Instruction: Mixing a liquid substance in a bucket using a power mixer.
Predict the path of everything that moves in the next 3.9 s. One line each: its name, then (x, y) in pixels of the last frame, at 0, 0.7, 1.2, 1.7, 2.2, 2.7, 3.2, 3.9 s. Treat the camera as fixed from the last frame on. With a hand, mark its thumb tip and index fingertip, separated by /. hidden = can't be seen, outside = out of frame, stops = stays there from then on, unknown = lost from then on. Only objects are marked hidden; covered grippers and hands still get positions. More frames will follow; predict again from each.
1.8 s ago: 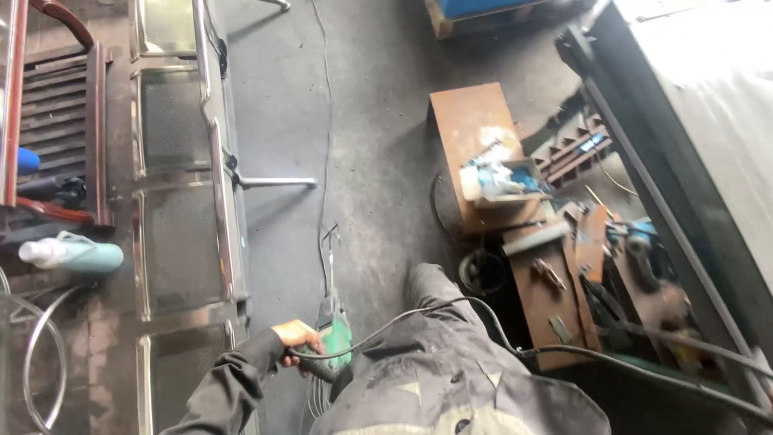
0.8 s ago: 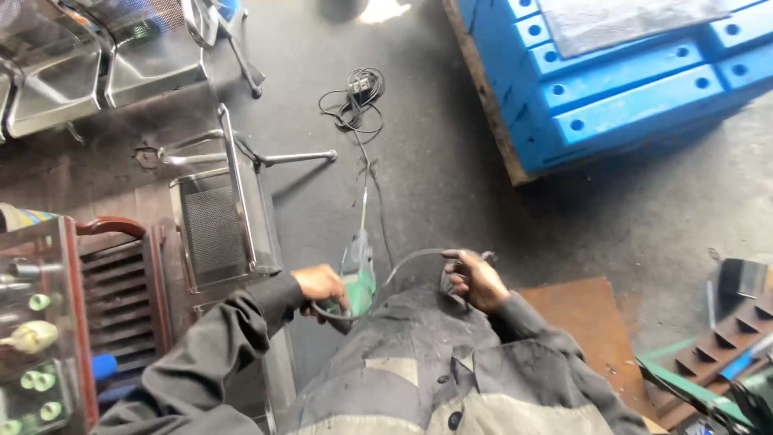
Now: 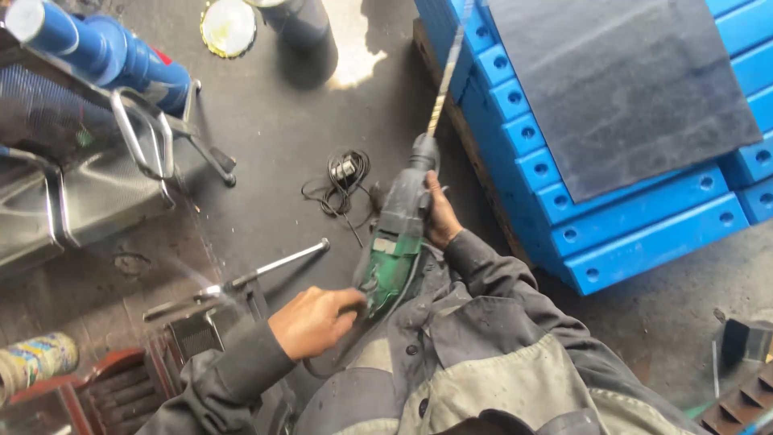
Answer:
green power drill with mixing paddle: (399, 230) (554, 83) (560, 33) (550, 45) (534, 141) stops
black drill power cord with plug: (442, 228) (516, 162) (531, 120) (566, 143) (522, 204) (510, 273) (370, 387) outside
left hand: (350, 319)/(361, 305) (485, 154)/(483, 129) (505, 107)/(499, 85) (481, 113)/(480, 87) (479, 197)/(486, 212) (435, 252)/(437, 244) (302, 345)/(278, 336) (229, 391)/(232, 381)
right hand: (432, 172)/(404, 183) (591, 27)/(581, 33) outside (635, 118)/(616, 120) (605, 216)/(578, 208) (611, 262)/(584, 264) (377, 348)/(370, 343) outside

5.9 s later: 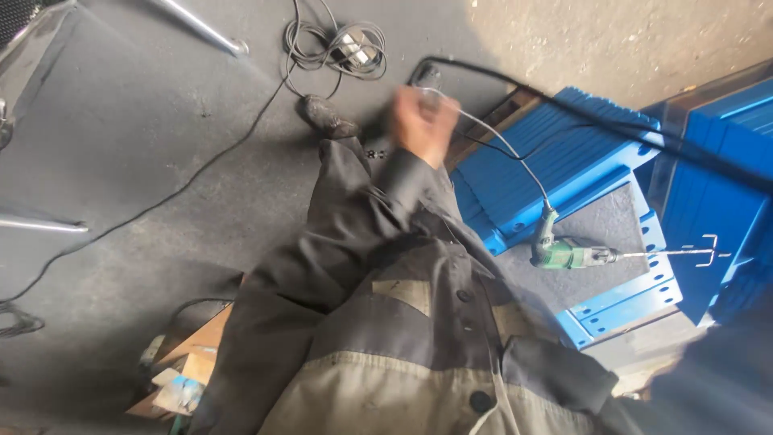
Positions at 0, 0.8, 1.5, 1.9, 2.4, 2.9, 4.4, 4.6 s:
black drill power cord with plug: (495, 103) (496, 36) (540, 24) (534, 74) (481, 101) outside (471, 15) (460, 10)
left hand: (468, 112)/(445, 96) (495, 193)/(503, 187) (479, 103)/(487, 123) (445, 25)/(455, 35) (490, 69)/(490, 75) (516, 120)/(515, 126) (385, 153)/(384, 150) (379, 137)/(377, 133)

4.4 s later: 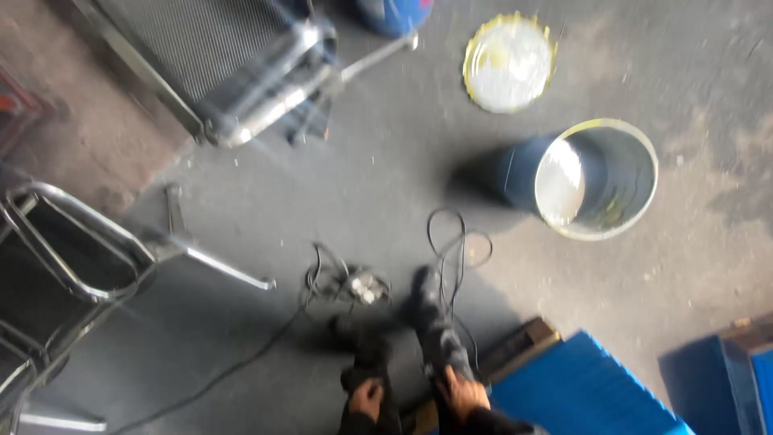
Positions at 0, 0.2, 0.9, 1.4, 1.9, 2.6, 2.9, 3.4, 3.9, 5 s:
black drill power cord with plug: (454, 266) (446, 257) (455, 300) (445, 290) (458, 261) (452, 245) (455, 249) (447, 247) (454, 252) (460, 257)
white socket box with extension cord: (365, 288) (365, 288) (365, 288) (363, 298) (345, 298) (353, 236) (361, 223) stops
left hand: (381, 390)/(380, 384) (375, 373)/(372, 366) (349, 306)/(333, 290) (362, 334)/(357, 334) (337, 284)/(328, 288) (327, 245)/(337, 244) (329, 265)/(332, 267) (346, 386)/(340, 378) (355, 388)/(346, 377) (348, 375)/(341, 366)
right hand: (437, 377)/(447, 364) (435, 370)/(444, 354) (414, 372)/(422, 367) (406, 361)/(411, 359) (414, 368)/(419, 358) (413, 332)/(418, 329) (411, 327)/(415, 325) (397, 305)/(407, 302) (383, 268)/(387, 272) (367, 233)/(373, 237)

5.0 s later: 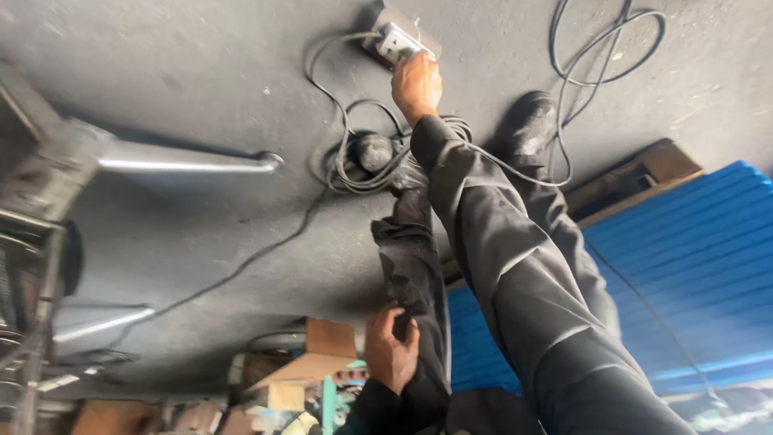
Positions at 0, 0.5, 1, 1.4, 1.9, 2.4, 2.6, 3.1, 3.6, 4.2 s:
black drill power cord with plug: (580, 85) (617, 63) stops
left hand: (413, 322)/(400, 309) (418, 342)/(405, 334) (417, 319)/(402, 311) (451, 308)/(433, 296) (557, 317)/(539, 295) (660, 207)/(653, 180) outside (688, 281)/(645, 257) unknown
right hand: (402, 62)/(413, 69) (467, 47)/(494, 8) outside (577, 300)/(574, 279) (677, 378)/(677, 341) (718, 388)/(706, 370) (761, 366)/(754, 348) outside outside outside

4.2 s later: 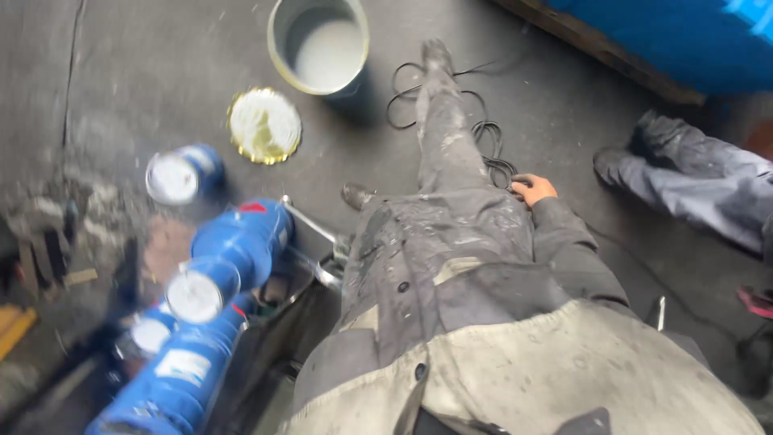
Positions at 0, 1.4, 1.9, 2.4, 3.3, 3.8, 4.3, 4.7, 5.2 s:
green power drill with mixing paddle: hidden outside (517, 16) (334, 64) (236, 85) (258, 80) (229, 71) (212, 89) (200, 95)
left hand: (281, 256)/(284, 251) (318, 131)/(314, 129) (403, 65)/(430, 90) (290, 49)/(315, 33) (266, 61)/(279, 61) (258, 62)/(273, 63) (232, 69)/(249, 61) (236, 85)/(251, 78) (228, 93)/(241, 79)
right hand: (516, 185)/(517, 176) (636, 53)/(608, 44) (588, 71)/(575, 68) (510, 112)/(505, 92) (418, 108)/(434, 91) (400, 118)/(420, 97) (363, 88)/(360, 80) (302, 107)/(299, 88) (265, 114)/(266, 83)

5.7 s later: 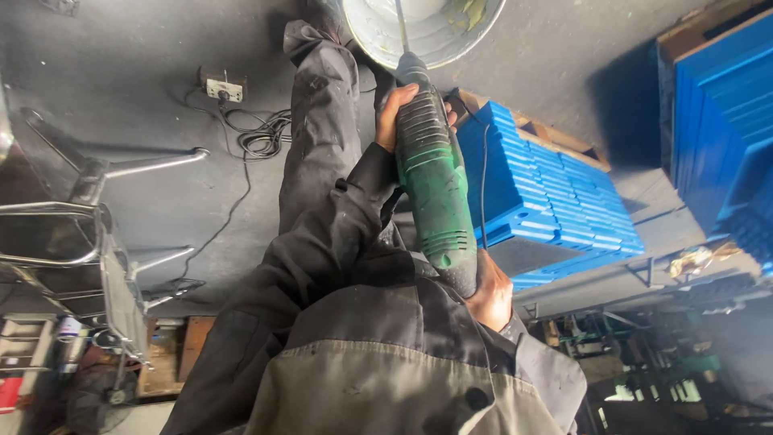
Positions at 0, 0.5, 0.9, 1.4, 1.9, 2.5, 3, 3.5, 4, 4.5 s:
green power drill with mixing paddle: (432, 175) (445, 168) (428, 180) (450, 177) (467, 185) (474, 168) (481, 154) (429, 149) (427, 154) (426, 145)
left hand: (410, 82)/(442, 101) (403, 81)/(439, 101) (385, 99)/(422, 112) (405, 84)/(444, 104) (435, 100)/(453, 110) (449, 64)/(478, 89) (458, 54)/(474, 64) (396, 41)/(449, 59) (394, 38)/(451, 52) (391, 42)/(442, 61)
right hand: (439, 281)/(468, 252) (477, 266)/(501, 233) (457, 284)/(485, 238) (483, 277)/(507, 245) (479, 287)/(507, 260) (478, 274)/(521, 240) (465, 263)/(485, 242) (428, 271)/(473, 222) (428, 269)/(467, 223) (434, 265)/(468, 225)

